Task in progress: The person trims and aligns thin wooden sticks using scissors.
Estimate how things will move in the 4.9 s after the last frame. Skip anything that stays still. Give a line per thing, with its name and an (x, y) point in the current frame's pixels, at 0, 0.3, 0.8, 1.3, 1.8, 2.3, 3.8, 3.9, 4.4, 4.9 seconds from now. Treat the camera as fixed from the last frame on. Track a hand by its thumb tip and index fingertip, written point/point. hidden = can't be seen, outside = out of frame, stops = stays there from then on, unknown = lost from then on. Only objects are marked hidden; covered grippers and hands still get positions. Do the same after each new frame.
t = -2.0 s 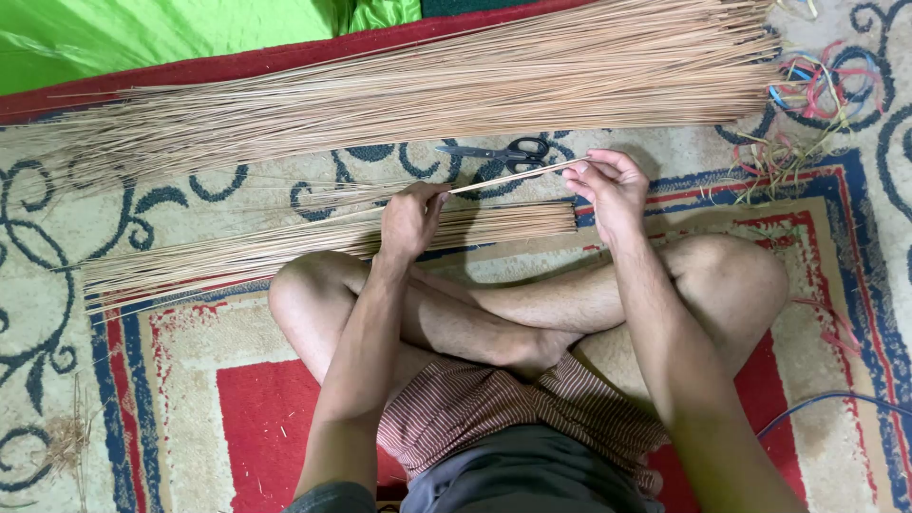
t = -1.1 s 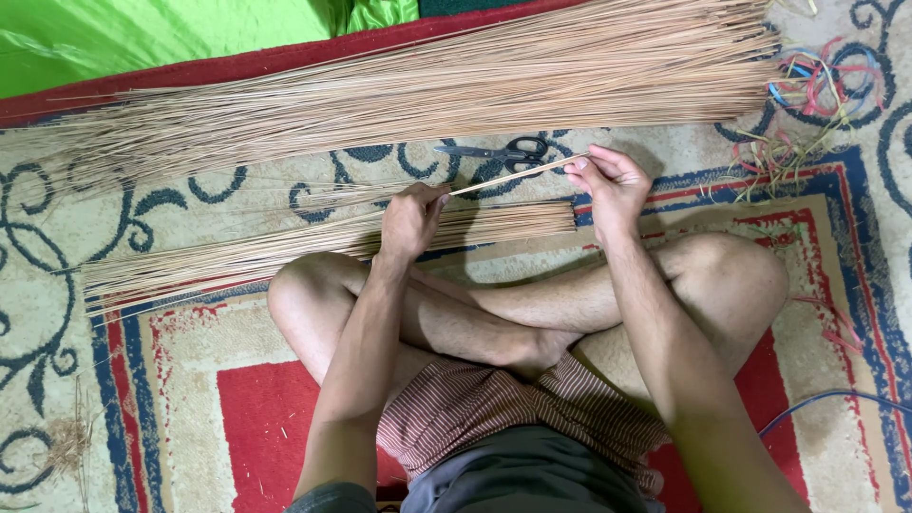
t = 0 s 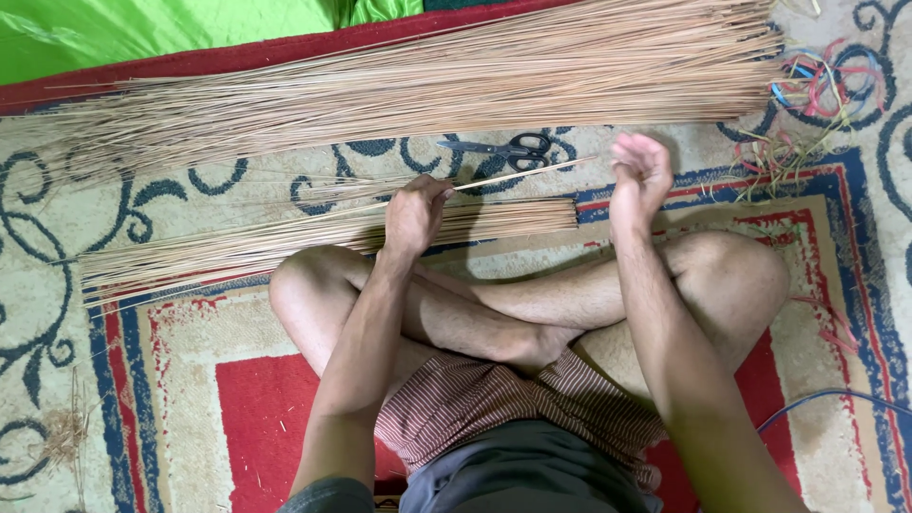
few thin wooden sticks: (399, 201) (376, 207) (398, 215) (437, 220) (501, 193) (563, 196) (655, 196) (662, 194) (662, 208) (670, 227)
left hand: (451, 190)/(453, 189) (479, 206)/(484, 206) (480, 214)/(479, 213) (485, 223)/(484, 225) (463, 202)/(461, 203) (475, 210)/(471, 208) (461, 200)/(459, 200) (462, 202)/(460, 202) (466, 202)/(466, 204) (479, 218)/(482, 220)
right hand: (616, 161)/(635, 132) (526, 203)/(518, 189) (552, 212)/(549, 210) (522, 230)/(523, 222) (568, 196)/(568, 194) (549, 204)/(549, 203) (571, 194)/(565, 193) (568, 196)/(565, 193) (557, 201)/(557, 201) (538, 221)/(534, 223)

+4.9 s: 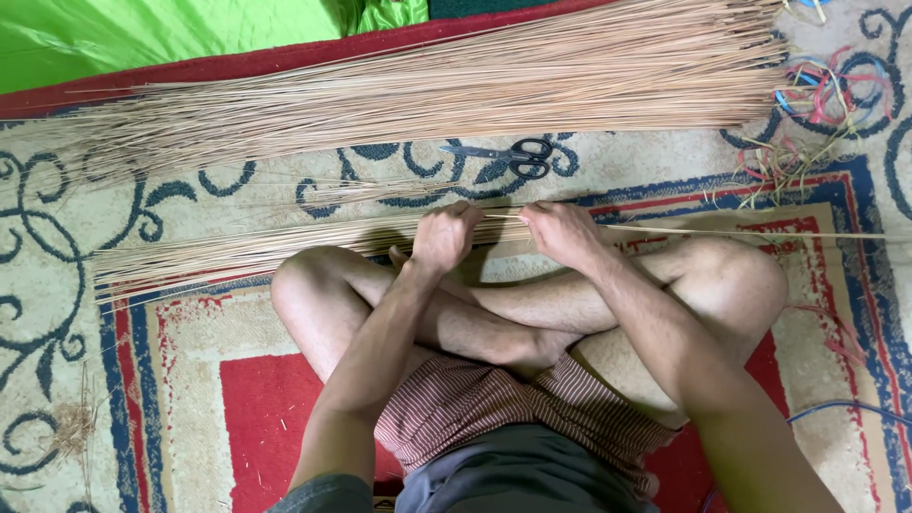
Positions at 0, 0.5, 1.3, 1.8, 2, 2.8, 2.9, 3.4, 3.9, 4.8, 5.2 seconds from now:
black-handled scissors: (507, 155) (507, 155) (507, 155) (507, 155) (507, 155) (505, 154) (510, 154) (480, 179) (477, 174) (470, 185) (472, 158)
few thin wooden sticks: (663, 231) (658, 237) (639, 238) (623, 244) (613, 244) (585, 241) (589, 243) (566, 238) (557, 239) (554, 241) (567, 241)
left hand: (474, 220)/(478, 222) (475, 224)/(478, 227) (498, 218)/(492, 209) (483, 197)/(485, 171) (482, 192)/(488, 171) (477, 192)/(484, 178) (476, 192)/(482, 178) (479, 194)/(489, 186) (474, 194)/(483, 185) (464, 201)/(477, 194) (469, 199)/(476, 187)
right hand: (532, 224)/(529, 226) (525, 234)/(523, 236) (525, 217)/(528, 224) (518, 215)/(519, 227) (514, 216)/(511, 226) (530, 181)/(536, 162) (531, 178)/(536, 160) (495, 199)/(516, 184) (485, 191)/(512, 173) (481, 186)/(489, 168) (495, 170)/(504, 153)

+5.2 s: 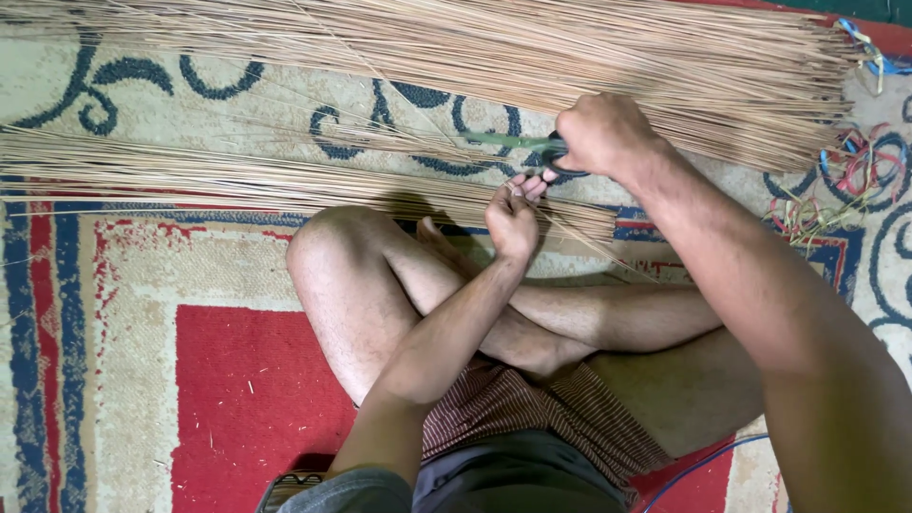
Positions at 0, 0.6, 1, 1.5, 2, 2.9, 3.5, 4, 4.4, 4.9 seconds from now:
black-handled scissors: (539, 144) (560, 147) stops
few thin wooden sticks: (613, 258) (633, 254) (697, 255) (703, 267) (722, 237) (698, 248) (597, 228) (582, 210) (546, 207) (448, 206)
left hand: (517, 186)/(527, 175) (506, 175)/(516, 160) (457, 125)/(468, 108) (560, 222)/(555, 213) (515, 179)/(512, 175) (532, 227)/(527, 223) (553, 225)/(551, 217) (544, 216)/(542, 212) (538, 214)/(531, 212) (544, 227)/(540, 224)
right hand: (570, 168)/(581, 150) (573, 204)/(564, 220) (611, 218)/(605, 230) (575, 230)/(570, 229) (611, 212)/(610, 214) (606, 237)/(606, 235) (597, 236)/(599, 237) (617, 225)/(617, 224) (596, 227)/(592, 221) (585, 236)/(583, 233)

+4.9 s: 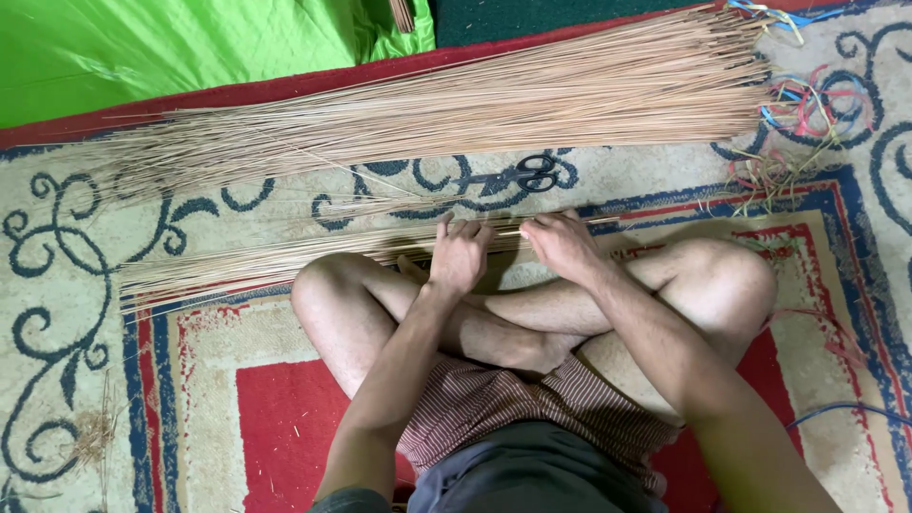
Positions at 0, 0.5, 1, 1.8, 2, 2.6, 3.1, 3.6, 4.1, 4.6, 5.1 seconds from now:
few thin wooden sticks: (406, 241) (390, 232) (392, 231) (389, 234) (389, 235) (390, 237) (389, 236) hidden hidden hidden hidden
left hand: (487, 238)/(485, 237) (460, 224)/(457, 226) (463, 229)/(462, 233) (467, 228)/(460, 228) (465, 232)/(458, 232) (463, 239)/(458, 233) (457, 235)/(453, 231) (438, 228)/(432, 213) (436, 229)/(429, 217) (346, 202)/(344, 190) (361, 186)/(368, 175)
right hand: (529, 237)/(528, 236) (570, 206)/(564, 202) (576, 214)/(571, 207) (575, 212)/(575, 205) (576, 217)/(575, 208) (577, 224)/(574, 215) (588, 222)/(581, 214) (584, 217)/(575, 206) (555, 191)/(547, 186) (401, 195)/(402, 191) (402, 189)/(404, 186)

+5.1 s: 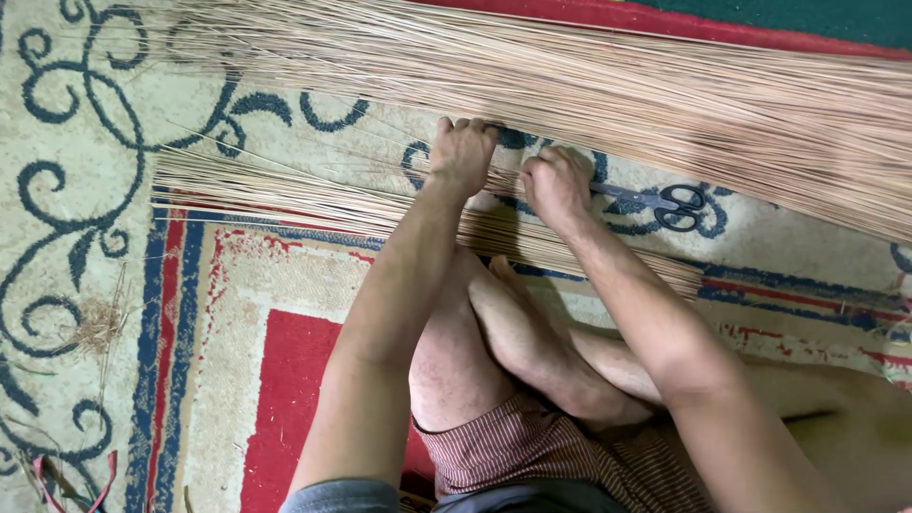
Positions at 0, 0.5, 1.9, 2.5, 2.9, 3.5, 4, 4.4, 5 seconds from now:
thin wooden stick: hidden hidden (616, 163) (675, 264) (650, 248) (609, 245) (541, 237) (500, 200) (482, 225)
left hand: (477, 158)/(487, 145) (490, 169)/(497, 153) (596, 182)/(617, 155) (574, 236)/(573, 233) (575, 234)/(582, 227) (601, 251)/(596, 247) (610, 267)/(605, 261) (583, 226)/(578, 221) (614, 265)/(607, 262)
right hand: (523, 177)/(525, 174) (569, 179)/(573, 174) (633, 170)/(635, 165) (699, 280)/(695, 273) (680, 266)/(677, 263) (665, 272)/(660, 268) (643, 278)/(637, 273) (705, 256)/(704, 251) (658, 276)/(650, 268)

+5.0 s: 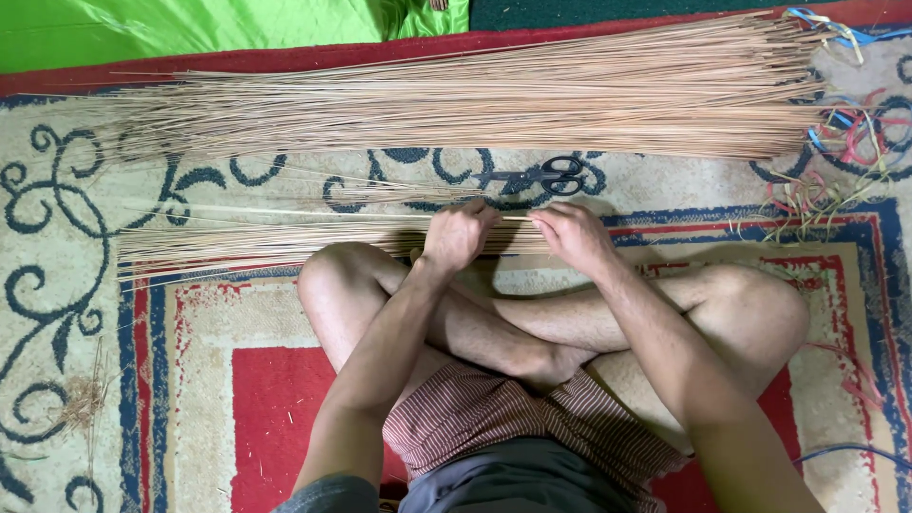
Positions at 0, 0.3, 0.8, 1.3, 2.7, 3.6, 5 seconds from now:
thin wooden stick: (378, 215) (380, 217) (396, 219) (392, 219) (390, 219) (409, 202) (411, 197)
left hand: (494, 222)/(491, 222) (497, 224)/(495, 205) (485, 219)/(483, 217) (468, 225)/(474, 228) (472, 224)/(471, 225) (474, 198)/(477, 193) (472, 197)/(470, 199)
right hand: (538, 224)/(532, 220) (569, 228)/(566, 230) (597, 219)/(594, 219) (596, 229)/(591, 227) (593, 235)/(591, 234) (607, 171)/(619, 155) (621, 165)/(633, 150)

